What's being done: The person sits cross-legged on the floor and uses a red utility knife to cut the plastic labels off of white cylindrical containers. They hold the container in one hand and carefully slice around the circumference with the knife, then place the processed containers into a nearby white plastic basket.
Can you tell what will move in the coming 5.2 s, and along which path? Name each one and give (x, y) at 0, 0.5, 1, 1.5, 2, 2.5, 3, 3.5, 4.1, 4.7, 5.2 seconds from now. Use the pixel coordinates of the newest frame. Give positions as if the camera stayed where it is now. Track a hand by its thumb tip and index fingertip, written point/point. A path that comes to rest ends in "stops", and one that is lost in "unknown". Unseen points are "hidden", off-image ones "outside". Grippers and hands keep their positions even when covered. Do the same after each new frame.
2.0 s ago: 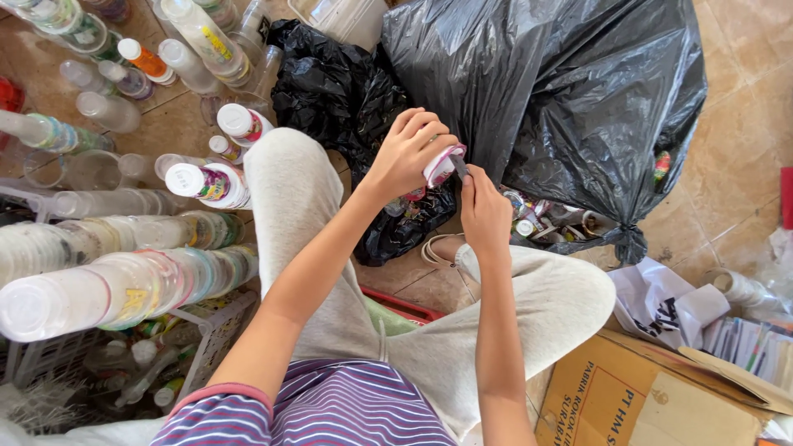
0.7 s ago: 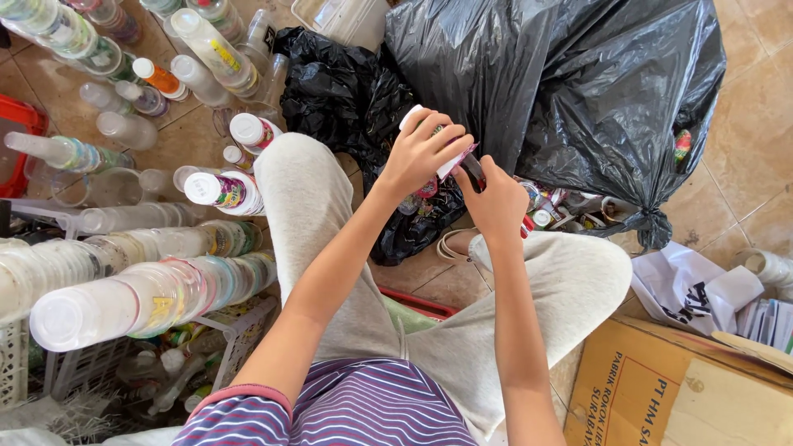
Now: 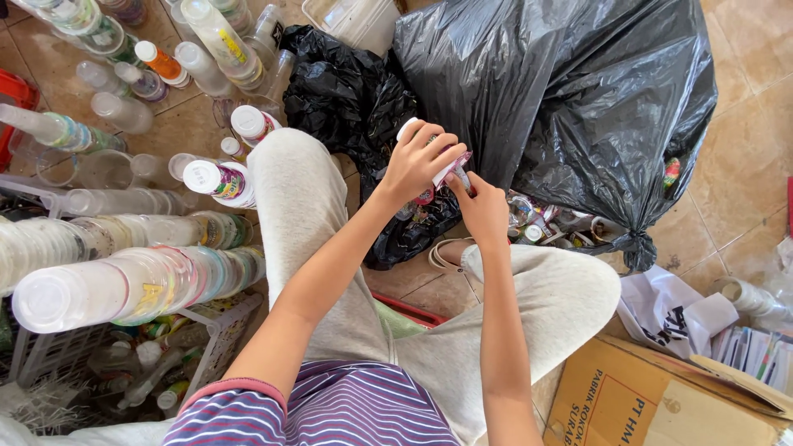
white plastic cup with purple label: (431, 151) (437, 147) (428, 132) (423, 121) (429, 122) (438, 145) (443, 157) (430, 139) (424, 132) (434, 135) (436, 143)
red utility knife: (480, 202) (476, 191) (472, 195) (466, 191) (466, 180) (479, 173) (485, 172) (469, 188) (481, 183) (486, 179) (498, 176)
left hand: (459, 173)/(464, 144) (457, 143)/(460, 129) (441, 134)/(444, 113) (434, 122)/(432, 95) (443, 136)/(435, 94) (451, 147)/(459, 126) (442, 169)/(463, 138) (429, 165)/(446, 119) (423, 158)/(436, 114) (437, 157)/(452, 115) (434, 165)/(454, 127)
right hand: (448, 177)/(464, 191) (454, 169)/(470, 201) (461, 170)/(465, 205) (441, 176)/(453, 177) (473, 143)/(465, 143) (453, 150)/(470, 146) (470, 154)/(471, 158) (473, 151)/(463, 159) (471, 163)/(459, 141) (462, 171)/(469, 160) (462, 173)/(479, 165)

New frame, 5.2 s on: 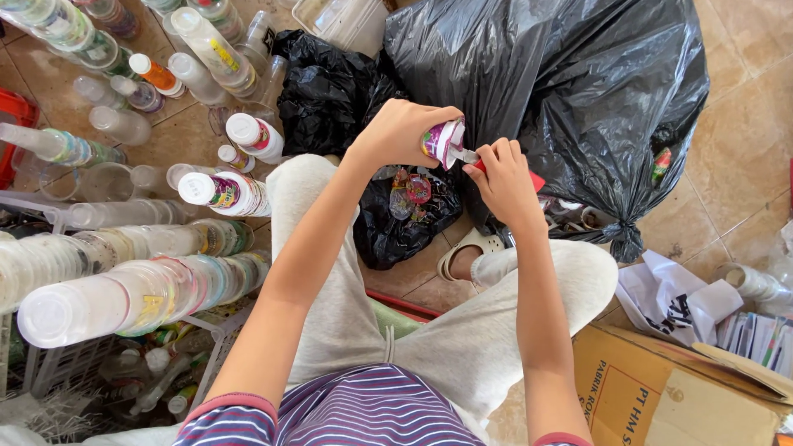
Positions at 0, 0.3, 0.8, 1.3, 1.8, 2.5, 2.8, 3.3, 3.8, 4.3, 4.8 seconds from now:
white plastic cup with purple label: (434, 140) (431, 149) (430, 156) (426, 161) (431, 160) (440, 138) (435, 153) (438, 155) (439, 152) (437, 126) (442, 111)
red utility knife: (498, 170) (497, 169) (496, 167) (491, 165) (482, 160) (507, 149) (492, 145) (476, 147) (489, 142) (507, 140) (483, 152)
left hand: (433, 162)/(451, 124) (428, 171)/(453, 129) (426, 187)/(455, 144) (419, 193)/(448, 152) (427, 193)/(444, 163) (453, 172)/(453, 127) (448, 192)/(444, 158) (450, 194)/(441, 169) (445, 188)/(445, 160) (449, 154)/(450, 108) (446, 119)/(449, 86)
right hand: (461, 169)/(479, 160) (460, 173)/(478, 163) (458, 178)/(473, 163) (459, 170)/(471, 163) (458, 160)/(466, 157) (483, 128)/(483, 127) (454, 141)/(464, 128) (455, 136)/(457, 141) (464, 125)/(462, 132) (483, 124)/(488, 128) (484, 134)/(466, 141)

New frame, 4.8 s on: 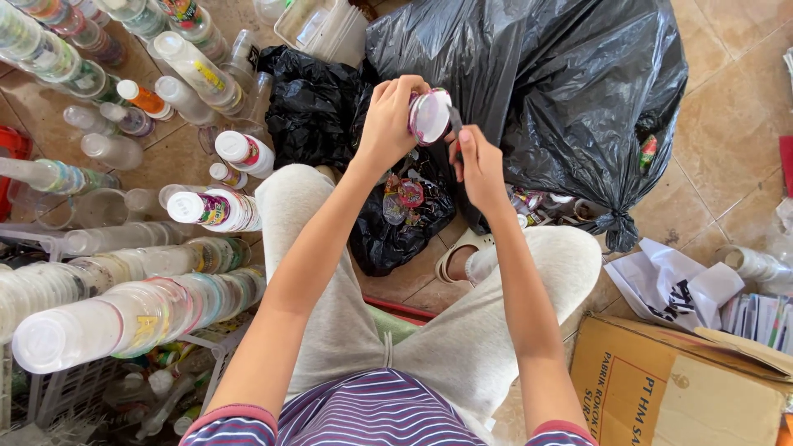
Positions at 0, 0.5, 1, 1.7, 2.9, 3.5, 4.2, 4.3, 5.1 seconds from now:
white plastic cup with purple label: (421, 114) (420, 119) (413, 118) (413, 119) (430, 132) (420, 115) (422, 123) (422, 124) (430, 134)
red utility knife: (466, 151) (455, 185) (457, 188) (464, 180) (480, 152) (483, 168) (497, 161) (497, 160) (480, 154)
left hand: (427, 122)/(426, 89) (437, 113)/(442, 100) (444, 131)/(447, 107) (441, 137)/(452, 115) (447, 124)/(455, 113) (426, 108)/(441, 83) (425, 130)/(450, 109) (429, 128)/(450, 110) (426, 149)/(448, 113)
right hand: (465, 133)/(449, 142) (452, 151)/(442, 168) (435, 148)/(440, 180) (433, 149)/(451, 174) (462, 136)/(466, 144) (469, 142)/(458, 123) (453, 153)/(470, 130) (453, 155)/(470, 131) (453, 144)/(463, 147)

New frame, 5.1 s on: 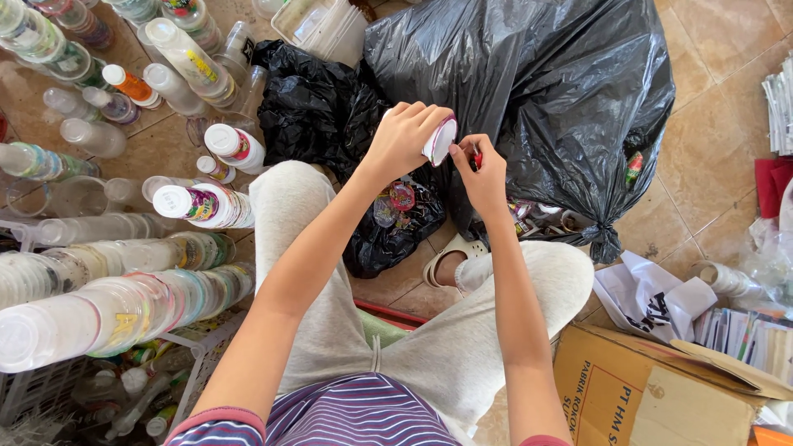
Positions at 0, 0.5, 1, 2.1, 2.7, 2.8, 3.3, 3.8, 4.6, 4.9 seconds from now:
white plastic cup with purple label: (429, 135) (435, 135) (430, 141) (430, 134) (428, 135) (428, 136) (434, 143) (440, 141) (445, 148) (439, 139)
red utility knife: (477, 159) (485, 149) (490, 141) (492, 169) stops
left hand: (423, 150)/(449, 116) (444, 148)/(454, 113) (445, 133)/(454, 126) (440, 137)/(455, 109) (428, 157)/(441, 117) (429, 159)/(439, 117) (448, 176)/(452, 124) (456, 176)/(455, 122) (459, 182)/(459, 130) (456, 172)/(453, 121)
right hand: (450, 147)/(461, 150) (466, 142)/(464, 145) (477, 131)/(471, 134) (472, 141)/(463, 159) (464, 140)/(465, 166) (466, 139)/(467, 165) (481, 140)/(469, 169) (490, 137)/(471, 163) (489, 137)/(469, 158) (488, 140)/(469, 165)

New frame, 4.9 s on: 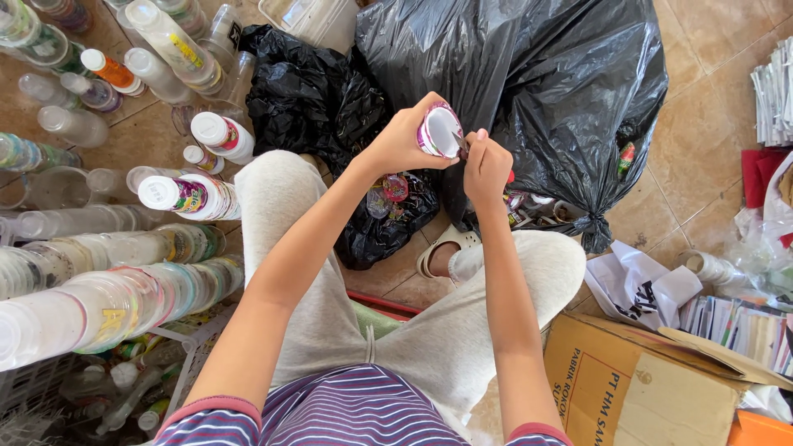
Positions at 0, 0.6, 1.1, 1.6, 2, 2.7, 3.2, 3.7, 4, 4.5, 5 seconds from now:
white plastic cup with purple label: (435, 130) (431, 132) (430, 142) (414, 129) (408, 103) (416, 107) (413, 109) (408, 103) (429, 102) (469, 105) (445, 107)
red utility knife: (484, 159) (485, 153) (470, 141) (467, 144) (469, 153) (479, 144) (467, 130) (463, 140) (480, 145) (465, 166) (456, 167)
left hand: (452, 165)/(449, 112) (445, 162)/(440, 115) (433, 163)/(444, 122) (420, 156)/(425, 110) (419, 136)/(427, 78) (426, 128)/(438, 96) (421, 118)/(420, 87) (422, 132)/(429, 86) (434, 132)/(433, 67) (460, 129)/(437, 52) (455, 140)/(442, 86)
right hand: (484, 132)/(465, 157) (486, 124)/(464, 146) (450, 132)/(453, 138) (439, 139)/(443, 140) (450, 137)/(445, 125) (453, 125)/(454, 117) (450, 114)/(446, 113) (420, 132)/(438, 110) (463, 117)/(461, 117) (468, 124)/(472, 111) (457, 132)/(454, 132)

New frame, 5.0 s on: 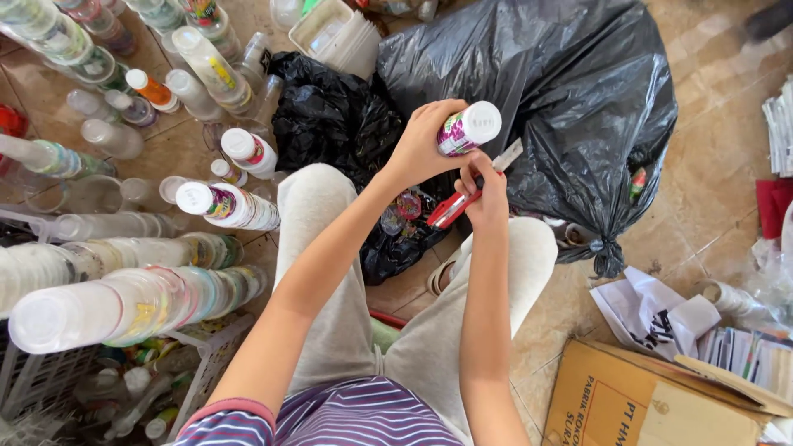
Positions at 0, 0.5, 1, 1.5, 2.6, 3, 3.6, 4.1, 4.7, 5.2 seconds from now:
white plastic cup with purple label: (466, 129) (417, 95) (414, 115) (419, 122) (430, 120) (423, 111) (419, 103) (433, 93) (430, 95) (424, 97)
red utility knife: (473, 186) (470, 173) (446, 167) hidden hidden (476, 181) (460, 172) (471, 175) stops
left hand: (474, 160)/(465, 109) (446, 104)/(420, 79) (441, 113)/(421, 95) (446, 122)/(419, 101) (452, 119)/(437, 107) (444, 112)/(439, 97) (437, 103)/(428, 91) (443, 92)/(450, 99) (444, 96)/(444, 105) (437, 97)/(436, 109)
right hand: (475, 153)/(472, 153) (499, 155)/(473, 138) (466, 152)/(450, 126) (452, 153)/(454, 127) (457, 149)/(460, 135) (492, 143)/(508, 118) (454, 153)/(469, 126) (451, 152)/(468, 125) (443, 158)/(449, 138) (441, 157)/(443, 136)

